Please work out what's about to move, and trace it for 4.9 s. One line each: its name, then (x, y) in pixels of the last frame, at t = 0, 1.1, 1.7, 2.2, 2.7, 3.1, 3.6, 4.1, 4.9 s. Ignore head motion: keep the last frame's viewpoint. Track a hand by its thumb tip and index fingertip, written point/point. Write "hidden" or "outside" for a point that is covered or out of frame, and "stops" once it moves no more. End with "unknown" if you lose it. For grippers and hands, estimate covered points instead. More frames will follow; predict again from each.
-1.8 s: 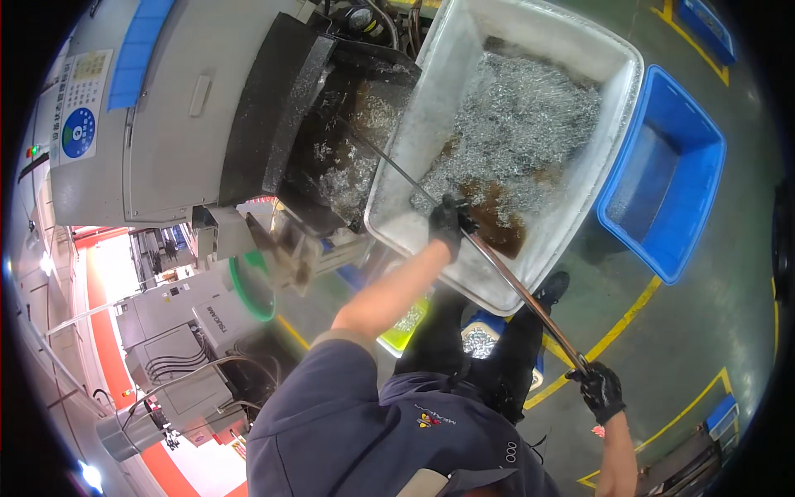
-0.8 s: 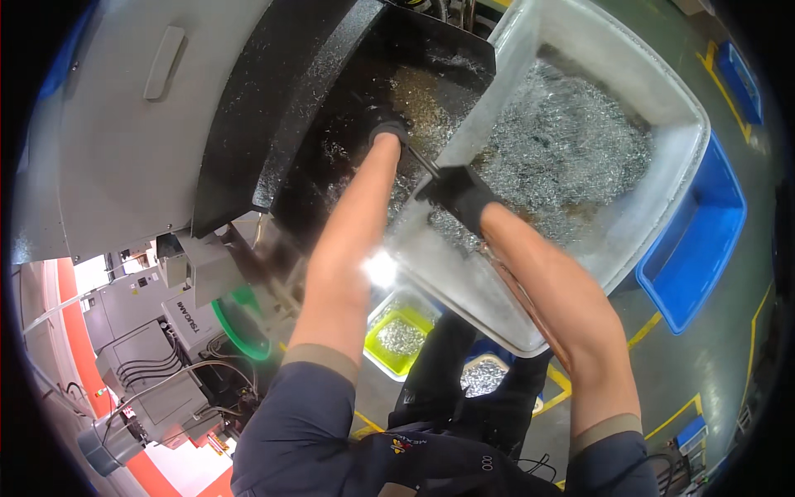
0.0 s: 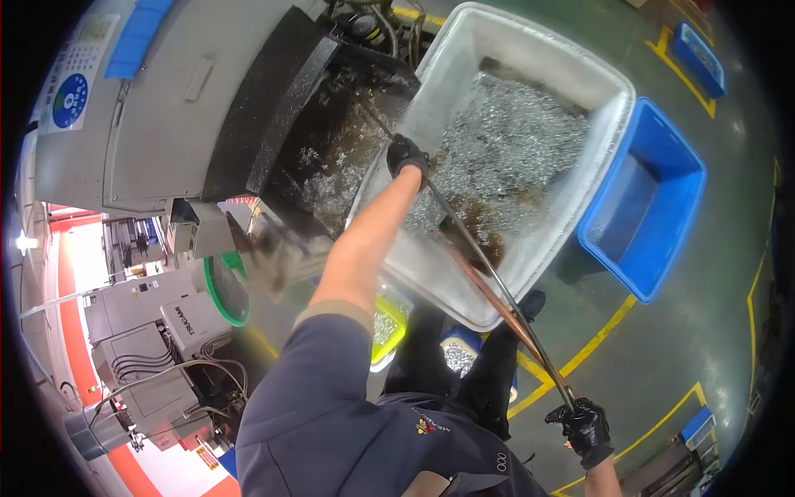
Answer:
long thin metal chip rake: (457, 226) (422, 232) (461, 239) (423, 258) (370, 173) (319, 174) (310, 205) (317, 218) (378, 270)
left hand: (405, 135)/(415, 146) (413, 200)/(424, 212) (395, 201)/(409, 208) (417, 229)/(432, 237) (347, 130)/(361, 132) (304, 145)/(299, 140) (300, 176)/(295, 166) (296, 166)/(287, 163) (342, 215)/(331, 210)
right hand: (566, 421)/(556, 421) (560, 402)/(557, 400) (523, 377)/(525, 376) (583, 420)/(576, 411) (398, 229)/(388, 228) (322, 200)/(322, 202) (319, 226)/(315, 228) (352, 261)/(350, 259) (496, 388)/(493, 381)

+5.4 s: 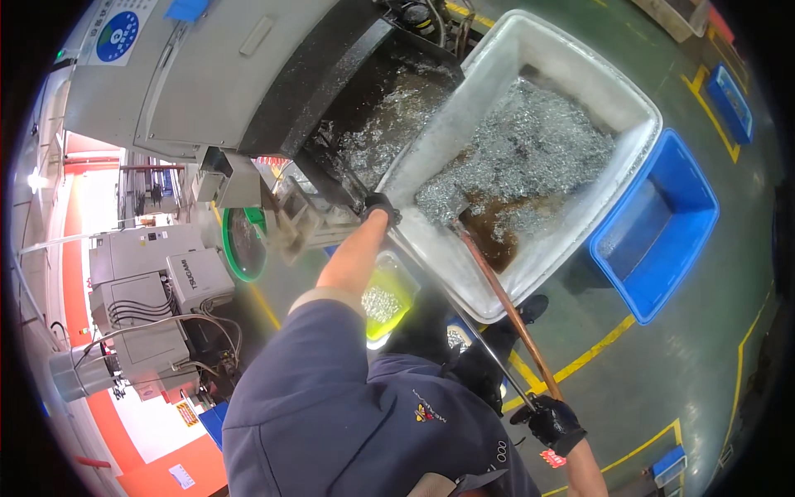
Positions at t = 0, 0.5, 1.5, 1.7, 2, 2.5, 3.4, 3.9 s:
long thin metal chip rake: (426, 270) (468, 282) (498, 265) (490, 284) (488, 294) (473, 292) (507, 325) (478, 312)
shovel with wooden handle: (503, 298) (503, 298) (503, 298) (503, 298) (503, 298) (503, 298) (503, 298) (510, 314)
left hand: (395, 218)/(384, 208) (432, 211)/(443, 214) (449, 197)/(463, 203) (427, 217)/(443, 224) (466, 241)/(477, 246) (476, 254)/(487, 263) (526, 336)/(537, 336) (512, 336)/(528, 337)
right hand: (533, 410)/(521, 420) (593, 453)/(593, 454) (621, 421)/(616, 417) (590, 401)/(582, 394) (575, 425)/(568, 413) (570, 423)/(565, 409) (552, 400)/(566, 385) (551, 406)/(549, 403)

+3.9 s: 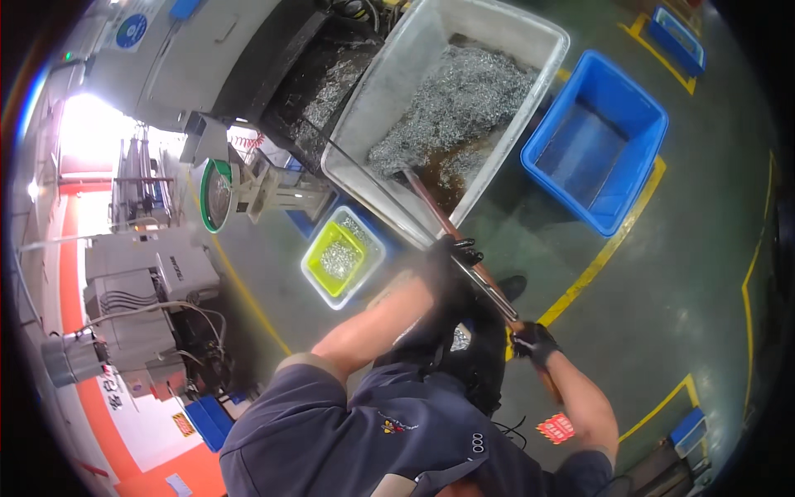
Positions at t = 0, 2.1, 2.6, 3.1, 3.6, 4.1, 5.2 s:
long thin metal chip rake: (404, 211) (380, 206) (382, 209) (380, 205) (367, 204) stops
shovel with wooden handle: (472, 261) (516, 267) (526, 276) (509, 255) (507, 264) (511, 251) (495, 247)
left hand: (444, 237)/(463, 239) (415, 220)/(429, 221) (435, 245)/(436, 232) (428, 243)/(432, 231) (419, 242)/(422, 229) stops
right hand: (513, 332)/(512, 332) (578, 388)/(582, 378) (590, 388)/(596, 385) (573, 398)/(578, 392) (568, 381)/(574, 377) (586, 385)/(592, 382) (558, 371)/(564, 365)

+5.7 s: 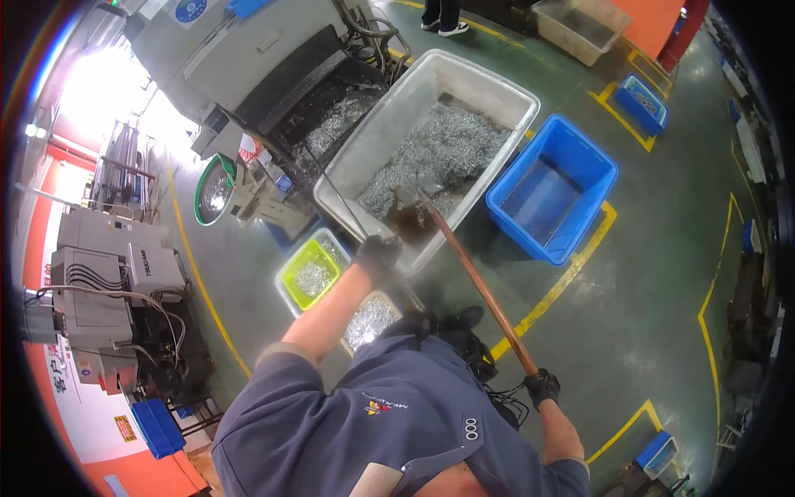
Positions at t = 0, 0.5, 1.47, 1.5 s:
long thin metal chip rake: (355, 220) (370, 220) (364, 214) (371, 210)
shovel with wooden handle: (473, 273) (482, 275) (539, 240) (549, 241)
left hand: (394, 254)/(399, 244) (379, 239)/(393, 243) (402, 236)/(412, 242) (403, 235)/(413, 240)
right hand: (528, 383)/(533, 382) (523, 363)/(528, 366) (538, 402)/(549, 403) (538, 407)/(548, 408)

